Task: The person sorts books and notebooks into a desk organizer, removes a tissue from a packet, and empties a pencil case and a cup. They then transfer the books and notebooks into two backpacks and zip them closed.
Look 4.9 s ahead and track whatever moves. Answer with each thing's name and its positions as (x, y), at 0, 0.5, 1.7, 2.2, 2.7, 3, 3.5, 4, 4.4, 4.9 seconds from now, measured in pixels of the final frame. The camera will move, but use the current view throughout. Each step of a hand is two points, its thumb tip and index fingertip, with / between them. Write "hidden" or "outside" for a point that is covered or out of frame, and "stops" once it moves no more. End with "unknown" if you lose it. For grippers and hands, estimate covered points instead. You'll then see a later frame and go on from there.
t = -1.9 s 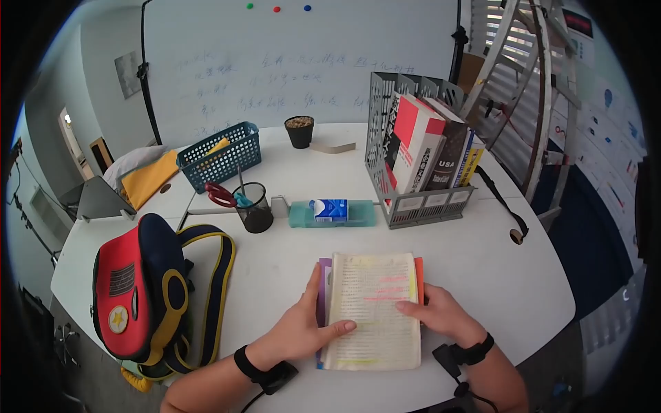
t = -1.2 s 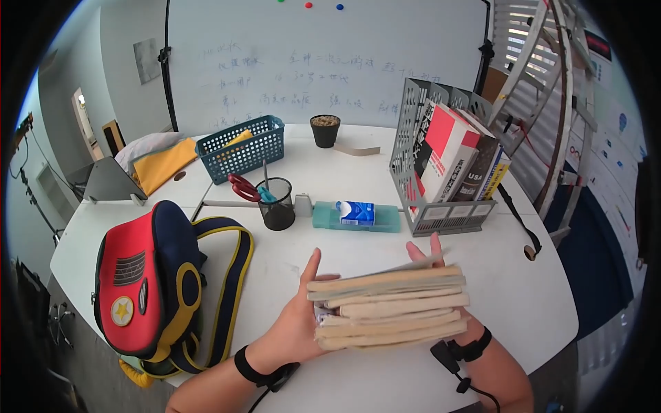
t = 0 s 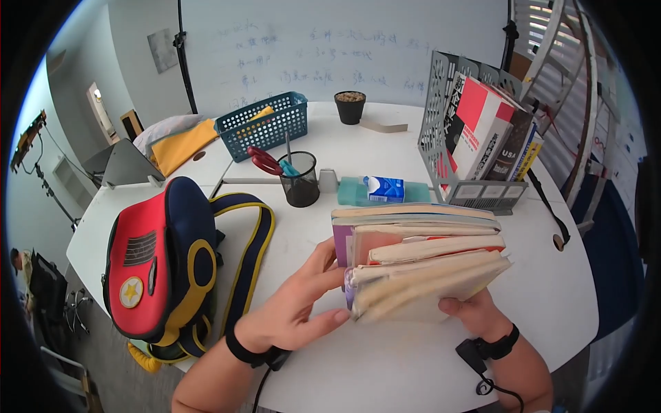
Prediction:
stack of books and notebooks: (415, 262) (413, 280) (415, 276) (431, 272) (437, 266) (463, 272) (437, 282) (425, 285) (427, 279) (429, 270)
blue cartoon-cover book: (415, 212) (413, 219) (413, 260) (433, 250) (458, 258) (485, 265) (432, 282) (435, 297) (436, 296) (380, 276)
purple workbook with thin notebooks: (413, 222) (411, 233) (423, 276) (429, 266) (375, 275) (343, 261) (206, 173) (405, 246) (403, 237) (401, 228)
orange-cover book: (434, 250) (421, 259) (413, 222) (435, 221) (441, 223) (478, 235) (437, 250) (439, 260) (437, 252) (436, 247)
left hand: (355, 323)/(373, 275) (371, 299)/(371, 258) (353, 290)/(355, 250) (367, 321)/(345, 296) (344, 291)/(336, 268) (315, 278)/(297, 238) (187, 226)/(160, 201) (369, 286)/(367, 255) (368, 324)/(352, 299) (334, 298)/(315, 269)
right hand: (435, 307)/(436, 263) (424, 313)/(435, 259) (441, 317)/(439, 266) (442, 314)/(444, 268) (444, 317)/(448, 261) (439, 320)/(443, 270) (444, 314)/(439, 273) (444, 308)/(446, 261) (443, 313)/(441, 265) (429, 318)/(428, 280)

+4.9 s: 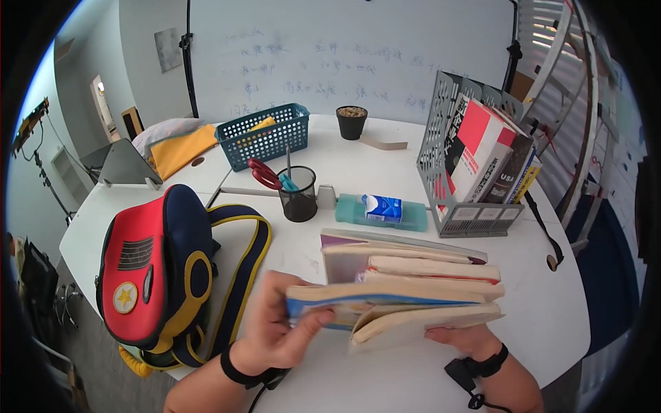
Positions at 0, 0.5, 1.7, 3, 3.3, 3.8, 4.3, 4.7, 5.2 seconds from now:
stack of books and notebooks: (423, 291) (421, 299) (427, 301) (421, 290) (424, 293) (424, 308) (425, 312) (421, 316) (417, 307)
blue cartoon-cover book: (377, 299) (229, 198) (419, 236) (416, 226) (417, 228) (418, 233) (418, 233) (421, 233) (422, 252)
purple workbook with thin notebooks: (398, 249) (398, 260) (410, 259) (407, 245) (409, 247) (409, 254) (408, 256) (409, 269) (415, 269)
orange-cover book: (432, 269) (436, 283) (435, 291) (439, 269) (439, 275) (437, 283) (436, 300) (424, 328) (409, 289)
left hand: (331, 319)/(314, 291) (198, 242)/(174, 217) (370, 377)/(361, 331) (366, 357)/(343, 302) (372, 371)/(373, 354) (357, 373)/(358, 357) (387, 356)/(378, 321) (356, 340)/(367, 319) (358, 327)/(334, 274)
right hand: (422, 338)/(422, 300) (432, 334)/(432, 297) (430, 339)/(432, 293) (418, 347)/(423, 297) (422, 351)/(421, 305) (418, 350)/(416, 301) (432, 357)/(429, 311) (419, 358)/(415, 315) (419, 364)/(417, 313)

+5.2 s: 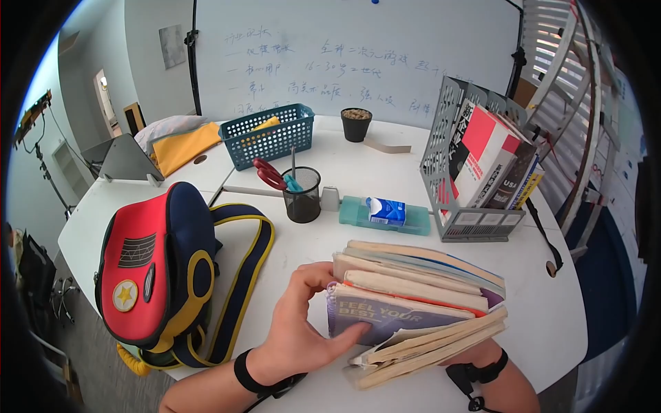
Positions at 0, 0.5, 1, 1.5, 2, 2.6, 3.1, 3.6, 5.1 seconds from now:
stack of books and notebooks: (421, 310) (420, 324) (432, 309) (434, 313) (416, 312) (425, 322) (430, 328) (431, 330) (432, 303)
blue cartoon-cover book: (426, 256) (420, 268) (435, 266) (397, 296) (402, 328) (429, 337) (399, 336) (423, 336) (418, 314)
purple workbook with thin notebooks: (418, 273) (415, 303) (369, 188) (356, 205) (413, 270) (412, 271) (467, 281) (425, 301) (429, 290)
orange-cover book: (413, 292) (407, 325) (331, 196) (345, 223) (411, 291) (410, 313) (332, 277) (251, 223) (432, 273)
left hand: (363, 329)/(341, 276) (368, 345)/(367, 309) (270, 272)/(248, 218) (327, 293)/(300, 243) (326, 329)/(342, 280) (367, 348)/(347, 320) (263, 312)/(242, 255) (188, 247)/(181, 221) (364, 353)/(371, 291)
right hand: (420, 367)/(420, 316) (421, 363)/(420, 311) (434, 336)/(439, 299) (441, 342)/(440, 278) (445, 340)/(444, 288) (431, 356)/(430, 308) (439, 353)/(437, 303) (442, 350)/(440, 305) (437, 343)/(443, 291)

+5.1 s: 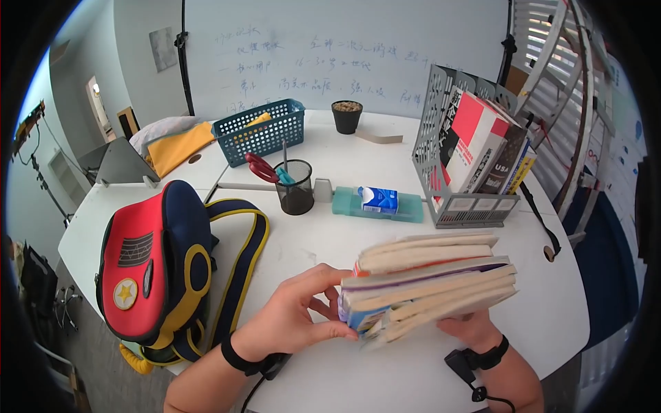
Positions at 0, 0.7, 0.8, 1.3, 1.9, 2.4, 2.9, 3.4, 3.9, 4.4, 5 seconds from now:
stack of books and notebooks: (426, 287) (410, 291) (409, 290) (407, 285) (404, 288) (397, 297) (375, 298) (379, 296) (403, 274) (404, 288) (409, 289)
blue cartoon-cover book: (413, 300) (403, 283) (401, 283) (402, 283) (402, 271) (464, 282) (424, 302) (429, 295) (403, 262) (404, 290) (406, 275)
purple workbook with thin notebooks: (423, 276) (409, 262) (408, 262) (408, 257) (410, 254) (403, 238) (403, 241) (402, 244) (402, 247) (407, 268) (411, 257)
orange-cover book: (426, 258) (405, 247) (403, 249) (402, 239) (404, 239) (399, 228) (402, 228) (405, 229) (408, 230) (409, 253) (412, 244)
left hand: (358, 339)/(362, 276) (368, 344)/(368, 276) (370, 345)/(371, 283) (368, 350)/(353, 267) (372, 353)/(372, 279) (373, 332)/(360, 266) (331, 273)/(309, 254) (359, 305)/(325, 245) (361, 330)/(313, 230) (344, 341)/(312, 285) (347, 355)/(339, 330)
right hand: (434, 329)/(438, 277) (444, 324)/(434, 283) (452, 321)/(448, 273) (437, 320)/(437, 269) (432, 312)/(433, 268) (418, 336)/(421, 270) (441, 278)/(437, 278) (407, 315)/(416, 268) (417, 328)/(450, 251) (434, 353)/(435, 277) (430, 357)/(431, 282)

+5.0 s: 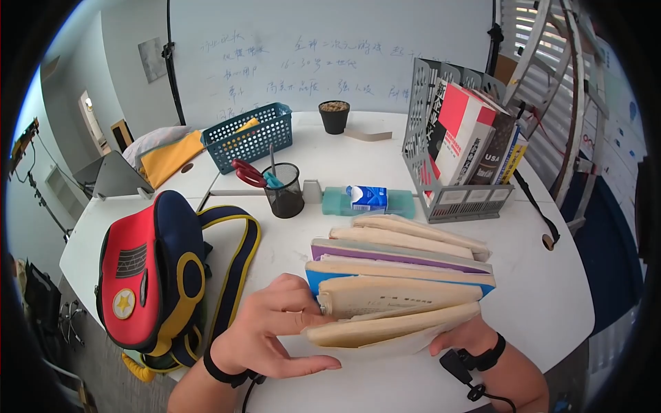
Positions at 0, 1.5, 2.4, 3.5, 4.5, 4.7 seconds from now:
stack of books and notebooks: (399, 287) (406, 314) (405, 294) (405, 294) (403, 306) (400, 303)
blue cartoon-cover book: (399, 273) (415, 335) (412, 328) (363, 318) (377, 267) (378, 259)
purple workbook with thin notebooks: (401, 254) (406, 314) (404, 277) (405, 294) (408, 313) (408, 311)
orange-cover book: (401, 241) (406, 300) (404, 258) (400, 277) (405, 300) (405, 298)
left hand: (335, 356)/(325, 331) (292, 320)/(281, 302) (340, 331)/(334, 309) (296, 341)/(309, 325) (308, 301)/(333, 278) (309, 295)/(321, 269)
right hand: (425, 355)/(423, 279) (437, 355)/(432, 306) (418, 347)/(413, 299) (422, 351)/(418, 290) (417, 347)/(414, 302) (417, 342)/(416, 298)

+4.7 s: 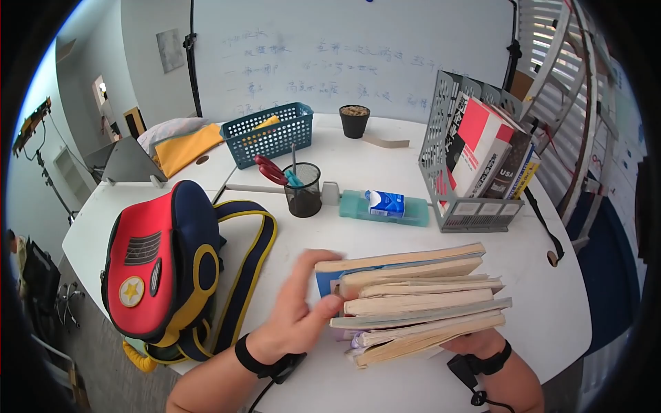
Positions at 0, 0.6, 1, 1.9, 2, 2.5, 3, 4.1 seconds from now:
stack of books and notebooks: (415, 306) (417, 298) (422, 308) (412, 308) (412, 309) (417, 291) (417, 300) (405, 282)
blue cartoon-cover book: (395, 263) (393, 251) (402, 253) (400, 284) (399, 281) (405, 253) (402, 238) (404, 227)
purple workbook with thin notebooks: (419, 315) (411, 309) (327, 286) (397, 269) (397, 265) (409, 242) (406, 224) (405, 217)
orange-cover book: (417, 303) (417, 296) (471, 298) (417, 318) (416, 314) (417, 300) (417, 322) (397, 266)
left hand: (333, 293)/(344, 269) (331, 322)/(319, 313) (258, 285)/(245, 261) (318, 284)/(344, 268) (313, 281)/(345, 260) (344, 292)/(328, 268) (364, 319)/(360, 301) (124, 258)/(146, 211)
right hand: (425, 345)/(428, 303) (428, 347)/(426, 300) (431, 347)/(430, 298) (430, 340)/(429, 299) (428, 338)/(425, 297) (434, 341)/(432, 295) (423, 342)/(415, 300) (421, 320)/(431, 274)

